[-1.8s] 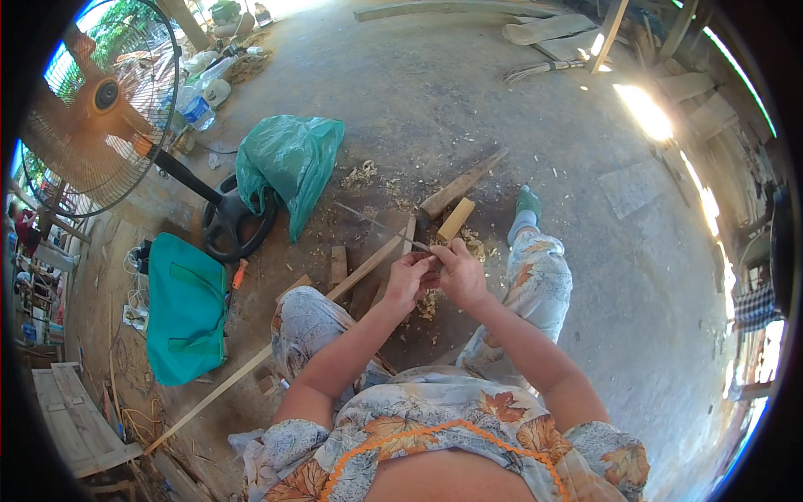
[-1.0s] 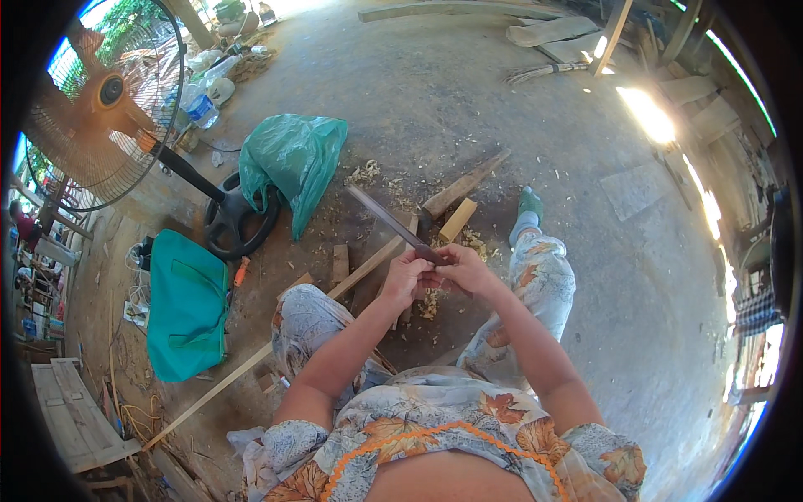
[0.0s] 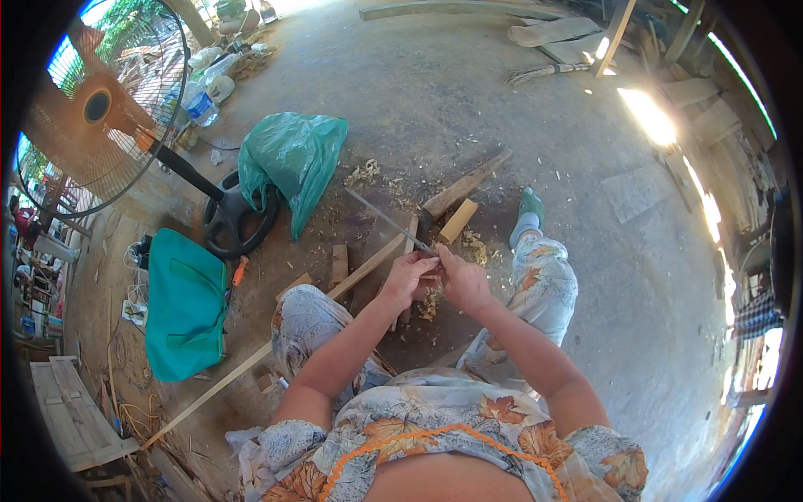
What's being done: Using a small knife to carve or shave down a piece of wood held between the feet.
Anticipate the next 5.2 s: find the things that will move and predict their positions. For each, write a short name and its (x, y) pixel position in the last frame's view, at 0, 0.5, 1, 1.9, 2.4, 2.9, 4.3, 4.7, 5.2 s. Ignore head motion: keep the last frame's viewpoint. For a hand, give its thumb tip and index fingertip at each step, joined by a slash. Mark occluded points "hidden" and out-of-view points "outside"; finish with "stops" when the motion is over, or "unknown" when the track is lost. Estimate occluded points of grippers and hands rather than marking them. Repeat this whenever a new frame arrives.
long metal file: (393, 222) (401, 211) (426, 221) (404, 254) (403, 255) (399, 250) (398, 243) (410, 256) (401, 247)
long pointed wooden strip: (263, 351) (263, 351) (263, 351) (261, 330) (260, 327) (263, 325) (269, 315) stops
left hand: (432, 258)/(436, 260) (428, 264)/(436, 260) (420, 272)/(409, 263) (391, 261)/(381, 252) stops
right hand: (443, 273)/(441, 244) (440, 265)/(431, 257) (454, 268)/(449, 261) (433, 288)/(438, 286) (434, 289)/(438, 288) (428, 285)/(432, 284) (426, 279)/(429, 277) (436, 290)/(440, 288) (428, 282)/(431, 280)

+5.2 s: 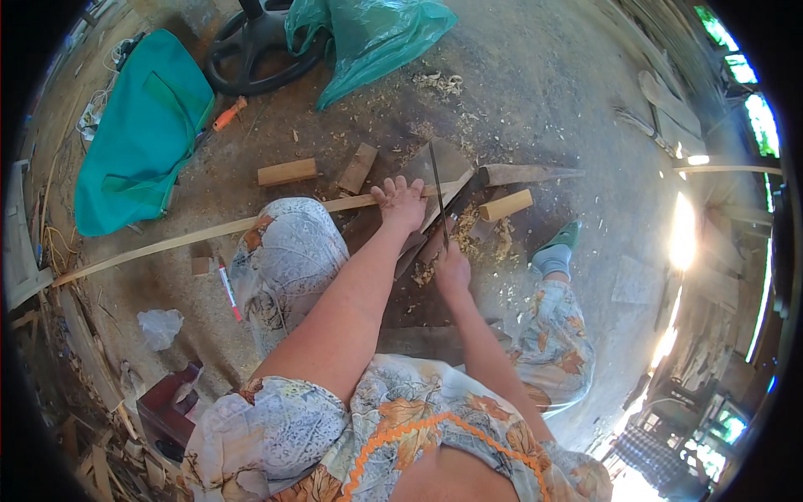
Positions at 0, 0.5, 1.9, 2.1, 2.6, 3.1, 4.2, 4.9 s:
long metal file: (439, 193) (438, 180) (441, 226) (440, 220) (439, 222) (440, 212) (439, 172) (443, 225)
right hand: (444, 249)/(449, 248) (442, 242)/(447, 242) (439, 282)/(444, 284) (445, 278)/(450, 279) (441, 276)/(445, 278) (442, 265)/(446, 264) (444, 228)/(448, 230) (444, 274)/(447, 278)

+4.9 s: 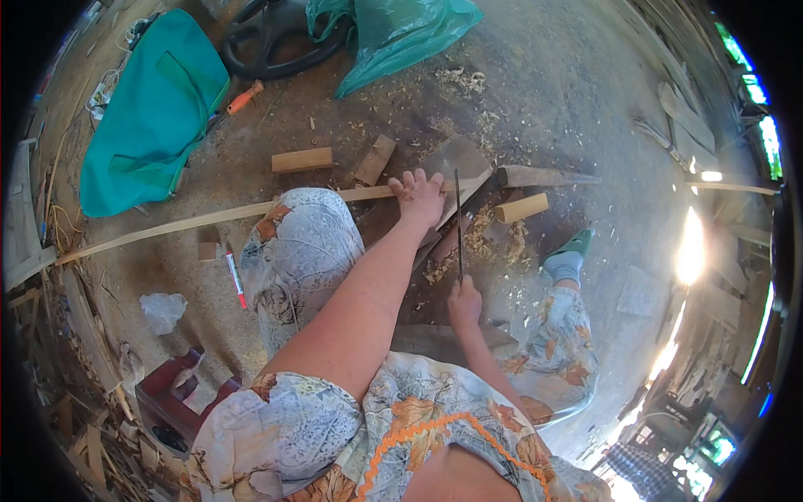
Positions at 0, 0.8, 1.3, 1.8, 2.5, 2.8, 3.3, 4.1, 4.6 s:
long metal file: (458, 225) (456, 189) (456, 189) (455, 194) (464, 210) (462, 215) (456, 193) stops
long pointed wooden strip: (255, 210) (258, 201) (261, 195) (259, 198) (264, 196) (266, 198) (269, 194) (263, 196) hidden
left hand: (439, 193)/(434, 183) (440, 185)/(432, 174) (438, 181)/(428, 170) (438, 182)/(429, 171) (440, 181)/(430, 171) (441, 191)/(436, 173) (440, 190)/(435, 162) (437, 189)/(429, 157) unknown
right hand: (456, 274)/(458, 278) (462, 242)/(466, 245) (459, 247)/(463, 252) (458, 248)/(462, 248) (467, 267)/(470, 268) (468, 272)/(471, 274) (459, 250)/(463, 250) stops

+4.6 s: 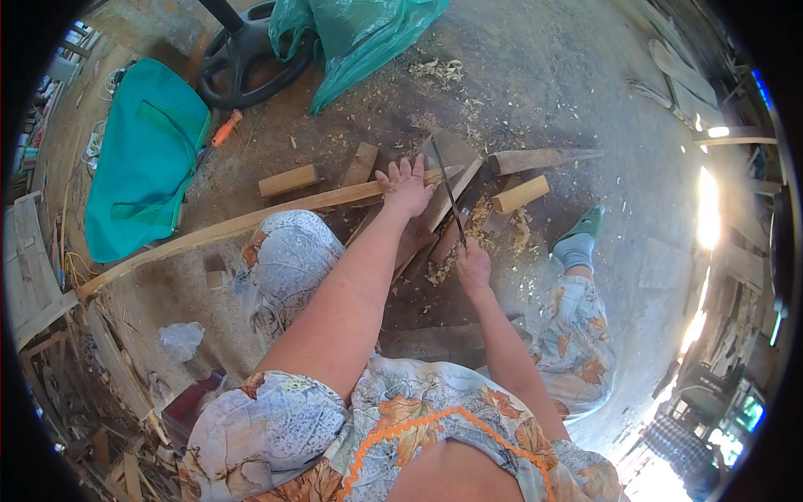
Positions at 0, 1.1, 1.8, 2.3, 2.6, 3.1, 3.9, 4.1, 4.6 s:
long metal file: (449, 191) (448, 193) (445, 187) (446, 186) (450, 214) (448, 209) stops
right hand: (460, 243)/(464, 247) (459, 246)/(464, 251) (457, 239)/(461, 242) (456, 241)/(460, 240) (459, 265)/(462, 266) (462, 258)/(465, 259) (459, 263)/(462, 263) (461, 265)/(463, 263) (458, 257)/(459, 254)

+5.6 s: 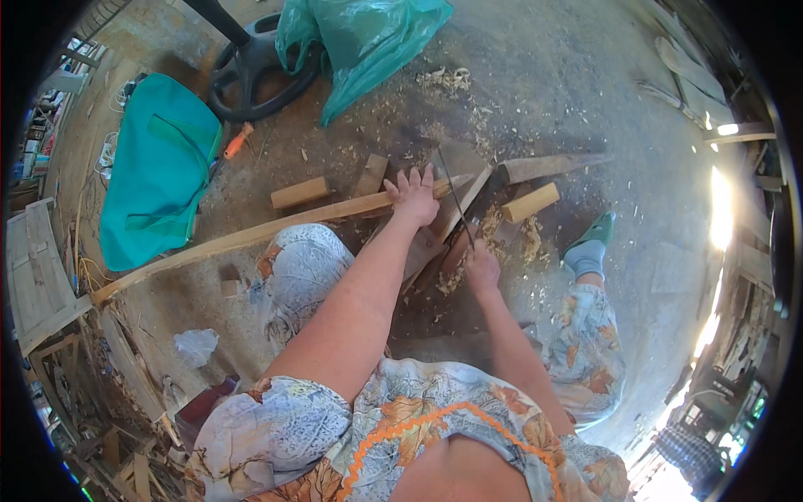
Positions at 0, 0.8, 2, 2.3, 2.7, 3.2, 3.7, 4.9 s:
long metal file: (455, 198) (453, 195) (501, 218) (497, 217) (491, 217) (480, 219) (457, 203) (457, 214)
right hand: (470, 249)/(473, 248) (467, 247)/(470, 249) (507, 299)/(511, 302) (503, 297)/(509, 301) (497, 292)/(500, 293) (487, 281)/(490, 286) (465, 257)/(470, 261) (464, 271)/(470, 272)

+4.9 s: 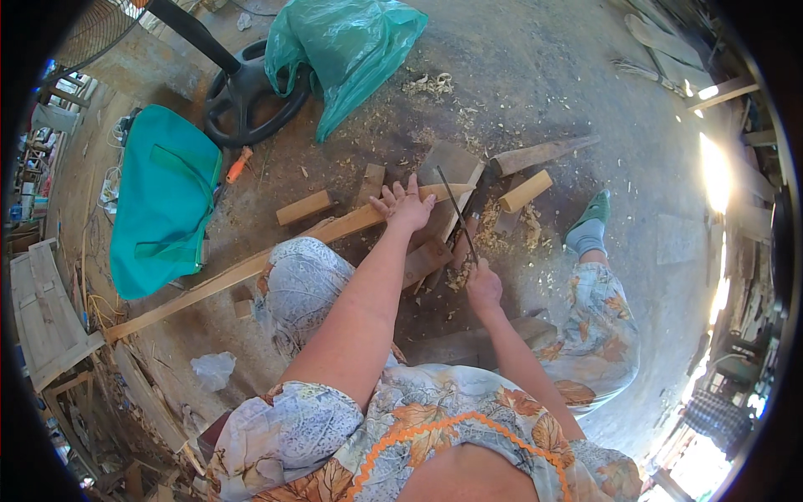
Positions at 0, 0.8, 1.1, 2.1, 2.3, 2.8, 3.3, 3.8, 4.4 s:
long metal file: (458, 213) (450, 190) (452, 201) (453, 194) (462, 222) (455, 188) (445, 187) (449, 185) (453, 192)
long pointed wooden strip: hidden hidden hidden hidden hidden (269, 248) (224, 285) hidden hidden
right hand: (472, 267)/(478, 268) (465, 241)/(471, 241) (468, 251)/(473, 251) (469, 248)/(475, 248) (475, 271)/(479, 272) (469, 246)/(474, 248) (464, 235)/(469, 238) (466, 231)/(472, 232) (474, 242)/(478, 244)

